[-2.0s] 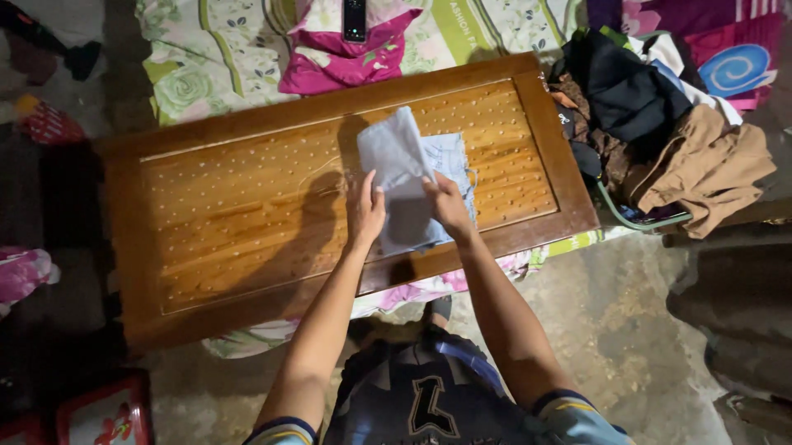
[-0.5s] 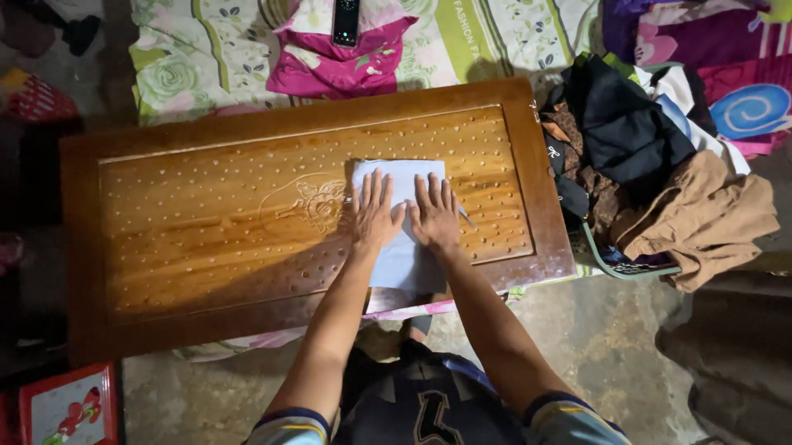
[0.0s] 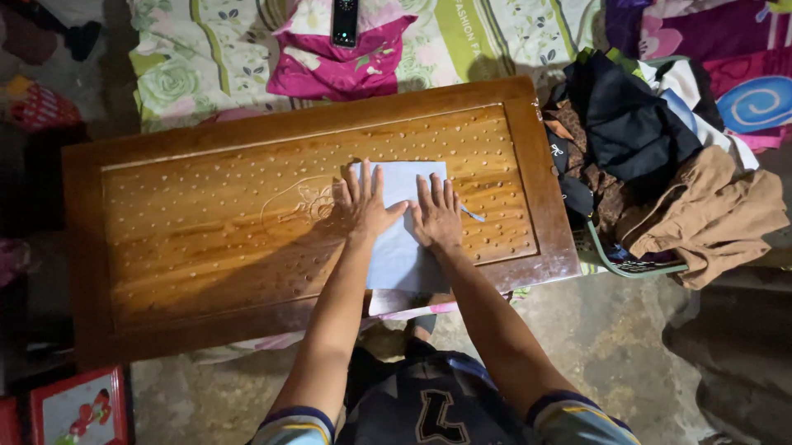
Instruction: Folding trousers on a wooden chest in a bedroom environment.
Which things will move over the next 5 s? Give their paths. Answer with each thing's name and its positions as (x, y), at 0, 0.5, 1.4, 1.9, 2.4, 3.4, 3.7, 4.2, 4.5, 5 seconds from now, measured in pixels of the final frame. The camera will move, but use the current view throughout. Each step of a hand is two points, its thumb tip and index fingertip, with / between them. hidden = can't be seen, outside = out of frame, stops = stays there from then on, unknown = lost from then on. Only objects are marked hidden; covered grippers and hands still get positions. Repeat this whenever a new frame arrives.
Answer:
light blue folded garment: (401, 222) (401, 222) (398, 231) (400, 224) (398, 223) (380, 235) (358, 243) (293, 265) (233, 271) (197, 285)
left hand: (407, 205)/(378, 165) (394, 243)/(381, 215) (424, 231)/(410, 218) (381, 225)/(378, 214) (375, 220)/(369, 207) (347, 231)/(325, 210) (322, 245)/(304, 225) (264, 256)/(262, 257) (217, 258)/(210, 257) (192, 270)/(182, 262)
right hand: (412, 204)/(422, 175) (414, 204)/(424, 174) (462, 232)/(460, 228) (448, 218)/(443, 212) (409, 221)/(407, 215) (413, 221)/(429, 223) (392, 228)/(404, 232) (331, 243)/(340, 242) (281, 259)/(289, 232) (249, 263)/(251, 258)

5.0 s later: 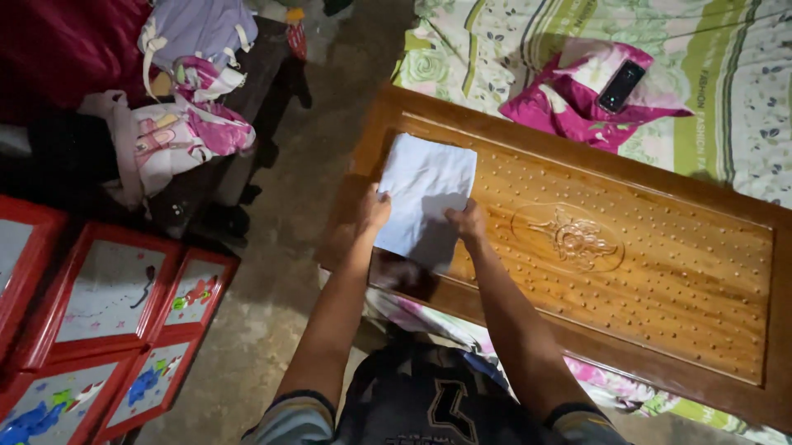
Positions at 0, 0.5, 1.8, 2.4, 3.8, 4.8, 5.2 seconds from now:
light blue folded garment: (424, 200) (419, 191) (419, 168) (410, 163) stops
left hand: (388, 192)/(379, 184) (383, 185)/(374, 175) (404, 167)/(397, 139) (421, 171)/(416, 146) (423, 184)/(414, 160) (470, 210)/(468, 194) (539, 247)/(537, 231)
right hand: (445, 209)/(444, 206) (442, 200)/(450, 195) (438, 177)/(454, 143) (425, 178)/(432, 153) (436, 189)/(450, 167) (535, 228)/(525, 216) (612, 275)/(594, 258)

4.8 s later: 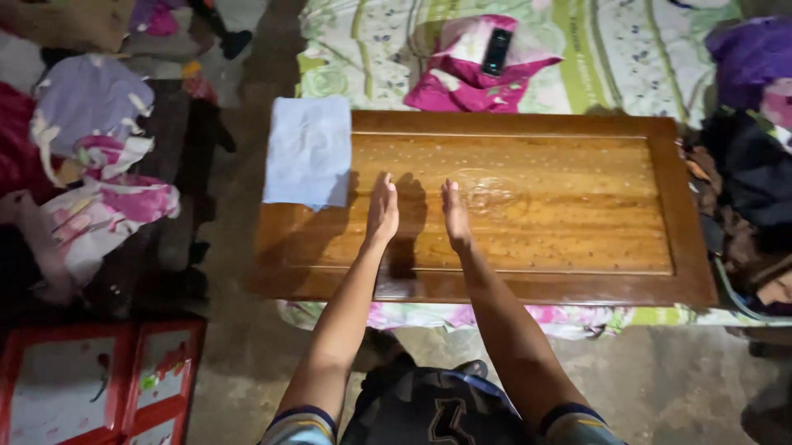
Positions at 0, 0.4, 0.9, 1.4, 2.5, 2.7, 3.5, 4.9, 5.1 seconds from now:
left hand: (392, 184)/(388, 172) (460, 199)/(458, 187) (523, 225)/(516, 209) (565, 231)/(559, 214) (725, 332)/(717, 317) (754, 342)/(741, 326) (781, 295)/(767, 285) outside outside
right hand: (455, 185)/(448, 178) (531, 206)/(517, 197) (599, 234)/(580, 220) (656, 260)/(634, 245) outside/(784, 388) outside outside outside outside

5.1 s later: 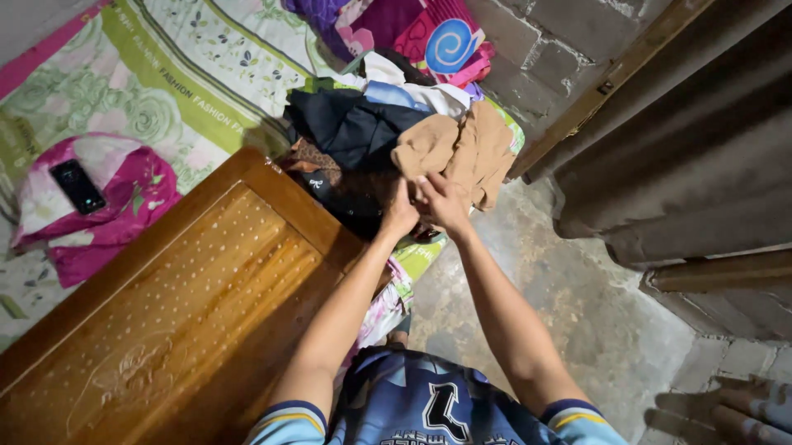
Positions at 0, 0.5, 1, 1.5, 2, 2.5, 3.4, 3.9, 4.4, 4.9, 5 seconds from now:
tan trousers: (455, 158) (396, 192) (308, 236) (171, 297) (113, 337) (139, 326) (155, 321) (176, 310) (189, 303) (177, 295) (170, 294)
left hand: (422, 198)/(414, 174) (347, 196)/(338, 175) (222, 246)/(197, 232) (66, 366)/(46, 354) (97, 393)/(58, 386) (157, 413)/(91, 397) (147, 421)/(121, 397) (123, 422)/(102, 398) (121, 410)/(91, 396) (131, 382)/(99, 371) (136, 377)/(107, 365)
right hand: (420, 178)/(419, 188) (417, 219)/(427, 210) (342, 224)/(330, 215) (174, 289)/(163, 289) (113, 360)/(103, 357) (183, 295)/(186, 309) (157, 331)/(130, 306) (225, 223)/(226, 218) (252, 261)/(277, 242) (214, 246)/(228, 213) (200, 236)/(212, 211)

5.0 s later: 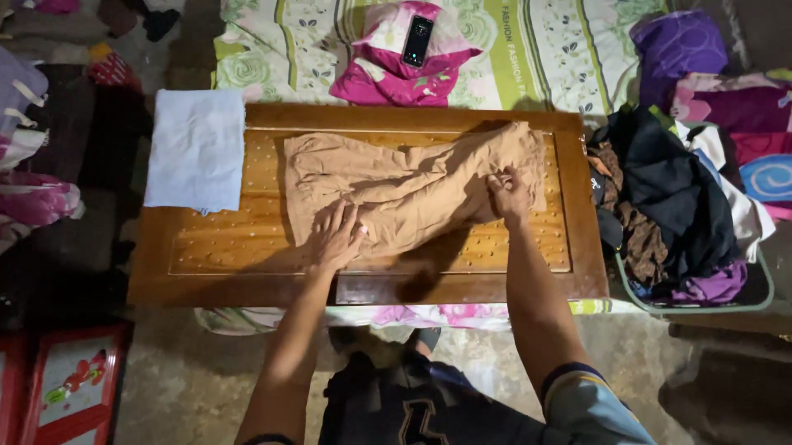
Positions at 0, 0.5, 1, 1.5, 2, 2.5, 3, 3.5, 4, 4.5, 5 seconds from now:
tan trousers: (415, 192) (411, 188) (417, 193) (419, 200) (424, 200) (432, 202) (433, 184) (429, 173) (418, 177) (421, 177) (433, 184)
left hand: (364, 230)/(354, 204) (344, 233)/(336, 199) (342, 234)/(340, 202) (330, 227)/(324, 212) (365, 154)/(368, 136) (354, 141)/(355, 132) (362, 132)/(351, 102) (391, 188)/(386, 166) (461, 253)/(465, 241) (466, 253)/(466, 253) (380, 245)/(384, 233)
right hand: (491, 177)/(503, 165) (541, 172)/(538, 182) (531, 223)/(543, 210) (499, 231)/(505, 218) (503, 169)/(504, 162) (514, 142)/(520, 130) (516, 135)/(527, 116) (522, 181)/(539, 161) (534, 227)/(540, 229) (563, 232)/(570, 230) (460, 243)/(459, 220)

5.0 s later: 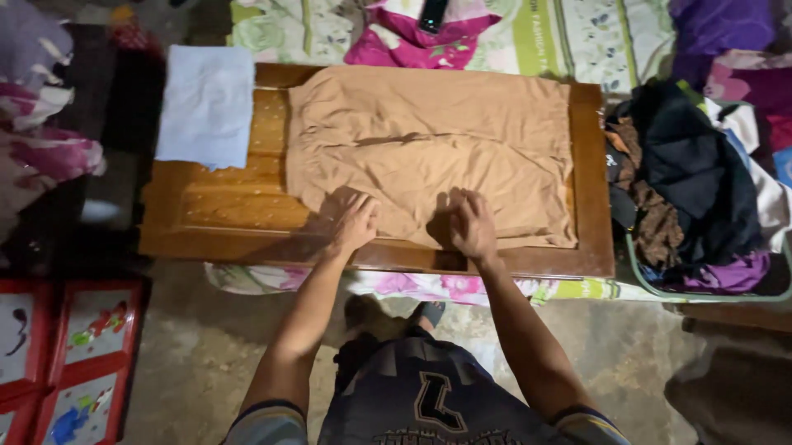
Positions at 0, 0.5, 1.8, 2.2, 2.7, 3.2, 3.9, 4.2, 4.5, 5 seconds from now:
tan trousers: (431, 155) (433, 159) (425, 164) (415, 162) (407, 167) (405, 168) (422, 164) (431, 165) (432, 181) (426, 164)
left hand: (373, 216)/(378, 203) (333, 222)/(332, 215) (436, 247)/(437, 222) (432, 221)/(425, 206) (427, 214)/(408, 175) (421, 215)/(392, 173) (368, 252)/(368, 217) (322, 245)/(334, 227) (323, 243)/(322, 239) (313, 174)/(316, 165)
right hand: (454, 217)/(455, 192) (395, 238)/(387, 220) (508, 232)/(509, 217) (553, 227)/(551, 215) (544, 170)/(553, 167) (545, 186)/(553, 186) (460, 253)/(452, 232) (465, 237)/(461, 227) (473, 237)/(477, 236) (511, 181)/(514, 173)

